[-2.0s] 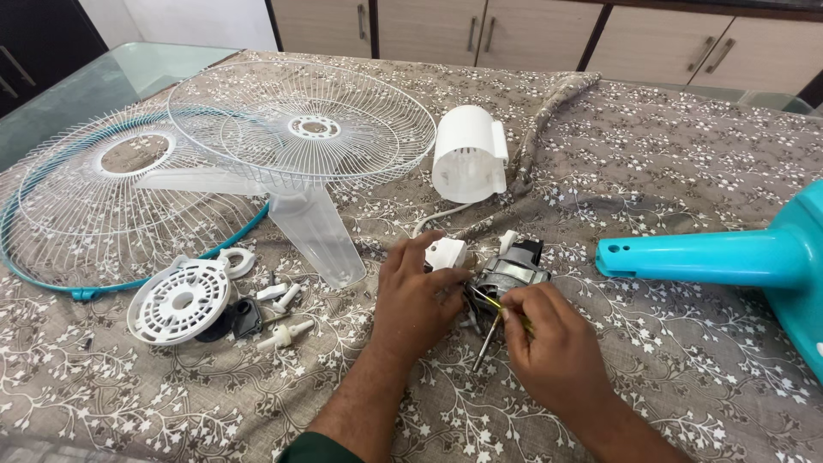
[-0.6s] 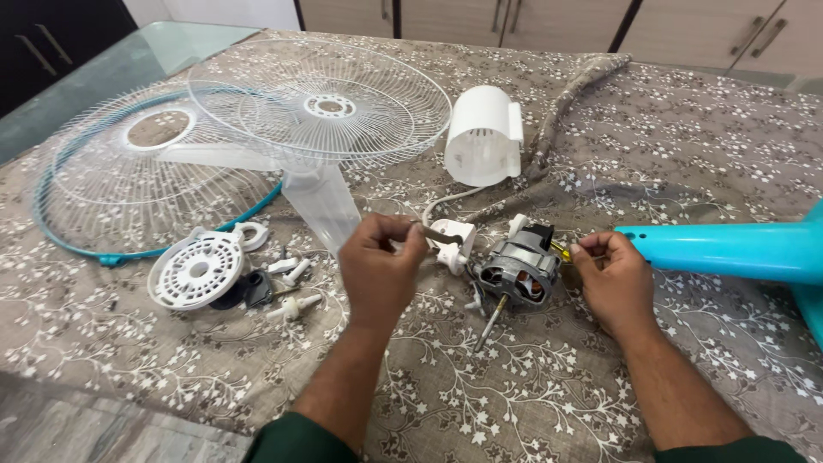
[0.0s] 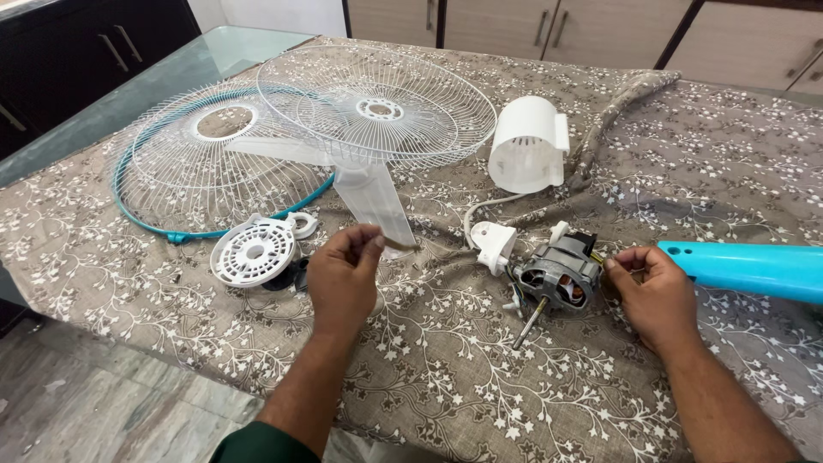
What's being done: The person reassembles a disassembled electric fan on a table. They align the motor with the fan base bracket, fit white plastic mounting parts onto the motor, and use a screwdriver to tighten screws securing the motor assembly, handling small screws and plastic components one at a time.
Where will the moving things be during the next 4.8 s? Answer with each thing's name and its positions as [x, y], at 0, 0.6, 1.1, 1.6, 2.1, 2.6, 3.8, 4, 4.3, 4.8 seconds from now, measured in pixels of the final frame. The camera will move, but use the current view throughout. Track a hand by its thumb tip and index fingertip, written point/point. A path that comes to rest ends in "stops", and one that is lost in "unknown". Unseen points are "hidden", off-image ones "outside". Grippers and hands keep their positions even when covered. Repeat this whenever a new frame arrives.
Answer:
yellow-handled screwdriver: [597, 258] hidden hidden hidden hidden hidden [533, 304] [512, 318] [320, 238] [264, 243]
flat metal link strip: [397, 244] [423, 253] [422, 252] [422, 252] [431, 243] [433, 243] [428, 248] stops
left hand: [379, 243]/[380, 236] [410, 279]/[412, 274] [389, 280]/[409, 254] [422, 283]/[408, 259] [407, 257]/[406, 251] [406, 236]/[409, 227] [514, 317]/[517, 269] [482, 312]/[487, 305] [307, 265]/[304, 252] [257, 257]/[244, 245]
right hand: [611, 265]/[617, 265] [610, 266]/[616, 265] [609, 269]/[616, 267] [608, 267]/[616, 265] [608, 267]/[615, 266] [609, 269]/[614, 268] [544, 324]/[547, 313] [511, 340]/[530, 304] [462, 352]/[466, 317] [408, 385]/[408, 329]

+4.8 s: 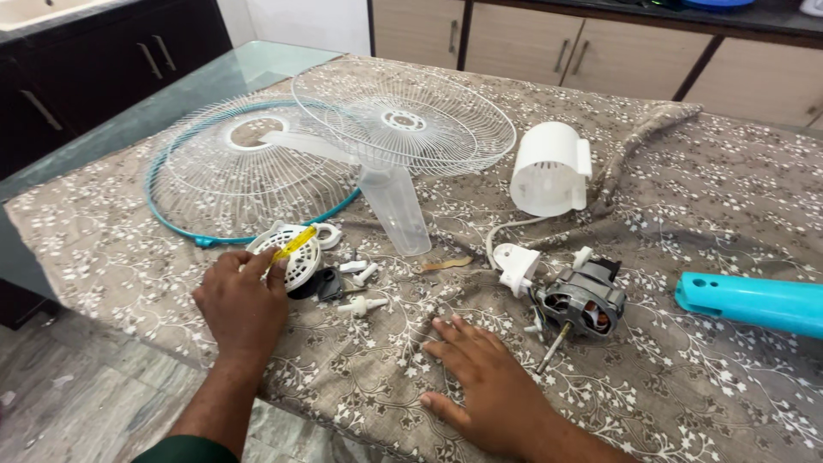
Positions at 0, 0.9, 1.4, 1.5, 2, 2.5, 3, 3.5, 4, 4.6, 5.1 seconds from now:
yellow-handled screwdriver: [289, 248] [350, 239] stops
metal fan motor with shaft: [583, 298] [583, 298] [583, 298] [583, 298] [596, 296] [607, 301] [629, 305] [626, 299] [617, 297] stops
white plastic motor mounting bracket: [516, 266] [516, 266] [516, 266] [518, 263] [525, 269] [533, 268] [551, 284] [545, 286] [536, 283] stops
left hand: [283, 262]/[271, 250] [351, 251]/[340, 244] [496, 275]/[481, 247] [518, 280]/[502, 244] [530, 292]/[530, 253] [546, 302]/[550, 256] [569, 314]/[573, 280] [558, 318]/[554, 288] [499, 288]/[494, 267] [392, 310]/[369, 253] [391, 310]/[369, 261]
right hand: [427, 398]/[427, 341] [428, 395]/[433, 348] [540, 333]/[561, 291] [577, 312]/[627, 258] [578, 330]/[633, 269] [595, 343]/[627, 291] [627, 345]/[650, 284] [620, 335]/[665, 268] [638, 285]/[679, 265] [422, 372]/[436, 301] [428, 372]/[438, 305]

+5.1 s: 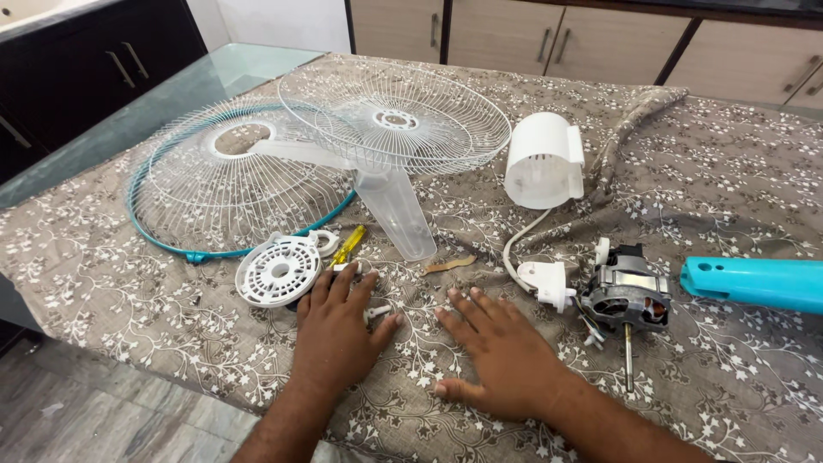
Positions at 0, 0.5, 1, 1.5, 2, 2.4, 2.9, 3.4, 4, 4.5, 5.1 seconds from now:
flat metal link strip: [449, 265] [449, 265] [445, 266] [461, 274] [477, 281] [474, 286] [471, 286] [473, 287] [470, 293] [599, 295] [753, 298]
left hand: [398, 319]/[371, 269] [417, 297]/[415, 259] [419, 282]/[415, 277] [407, 281]/[415, 282] [428, 299]/[422, 285] [418, 290]/[408, 286] [440, 284]/[434, 278] [427, 296]/[437, 286] [437, 298]/[433, 290] [473, 301]/[470, 302] [747, 393]/[760, 372]
right hand: [440, 381]/[445, 310] [438, 346]/[456, 285] [438, 348]/[453, 284] [459, 319]/[490, 253] [484, 300]/[488, 298] [481, 302]/[484, 302] [480, 302]/[484, 299] [480, 302]/[483, 302] [483, 308]/[485, 299] [560, 305]/[556, 298] [764, 315]/[753, 321]

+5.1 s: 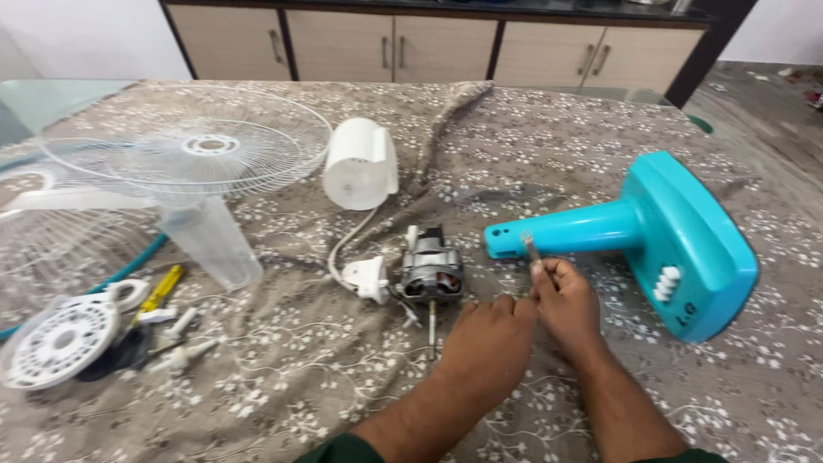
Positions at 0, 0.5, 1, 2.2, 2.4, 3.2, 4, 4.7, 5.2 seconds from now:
flat metal link strip: [532, 252] [572, 245] [570, 242] [570, 246] [541, 233] [479, 233] [493, 218] hidden hidden
white plastic motor mounting bracket: [366, 278] [366, 278] [366, 278] [372, 279] [373, 279] [383, 275] [384, 274] [385, 268] [387, 267]
left hand: [515, 336]/[521, 316] [537, 315]/[540, 309] [532, 311]/[540, 296] [348, 265]/[318, 248] [339, 263]/[316, 246] [376, 258]/[379, 264] [385, 270]/[388, 265] [397, 286]/[393, 265] [393, 286]/[397, 255]
right hand: [533, 266]/[530, 272] [571, 262]/[563, 265] [568, 259]/[562, 262] [553, 271]/[550, 256] [519, 256]/[519, 242] [451, 269]/[461, 238] [460, 259]/[468, 229] [425, 290]/[410, 228] [423, 289]/[403, 240]

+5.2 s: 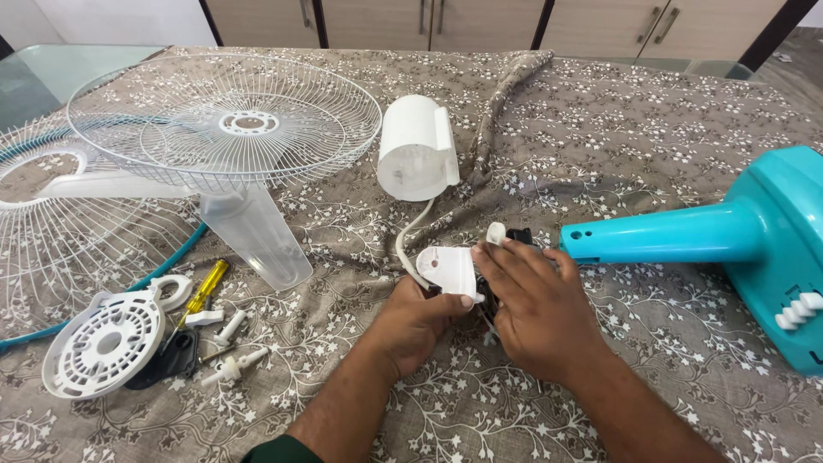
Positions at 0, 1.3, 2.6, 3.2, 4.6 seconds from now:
flat metal link strip: hidden hidden [527, 246] [478, 275] [447, 272]
left hand: [467, 302]/[468, 263] [465, 293]/[465, 260] [466, 276]/[450, 263] [459, 273]/[439, 250] [449, 277]/[445, 269]
right hand: [502, 306]/[480, 249] [479, 322]/[476, 278] [537, 262]/[540, 249] [488, 298]/[493, 286] [614, 340]/[622, 325]

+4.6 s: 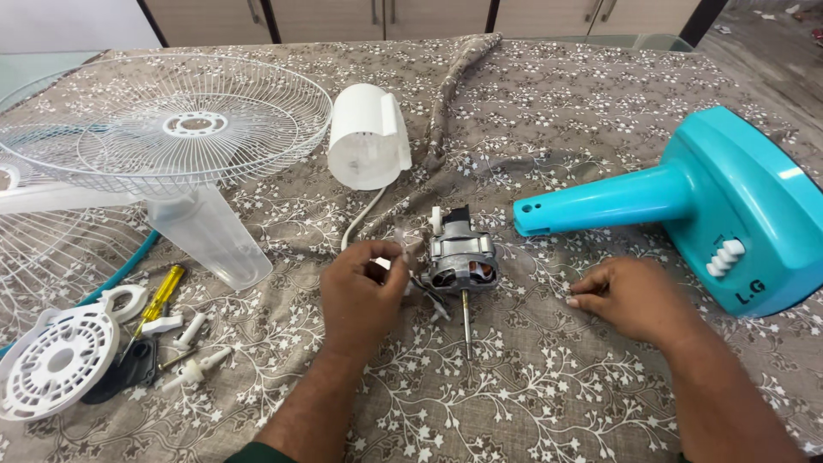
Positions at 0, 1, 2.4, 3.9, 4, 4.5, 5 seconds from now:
flat metal link strip: [400, 255] [389, 241] [405, 273] [413, 270] stops
left hand: [403, 259]/[398, 252] [393, 254]/[384, 244] [431, 274]/[428, 289] [435, 286]/[430, 300] [436, 289]/[428, 303] [439, 288]/[432, 304] [440, 288]/[441, 296]
right hand: [567, 305]/[575, 291] [579, 289]/[587, 288] [437, 278]/[438, 269] [441, 299]/[458, 267] [442, 299]/[456, 271] [438, 300]/[447, 290] [437, 293]/[452, 293]

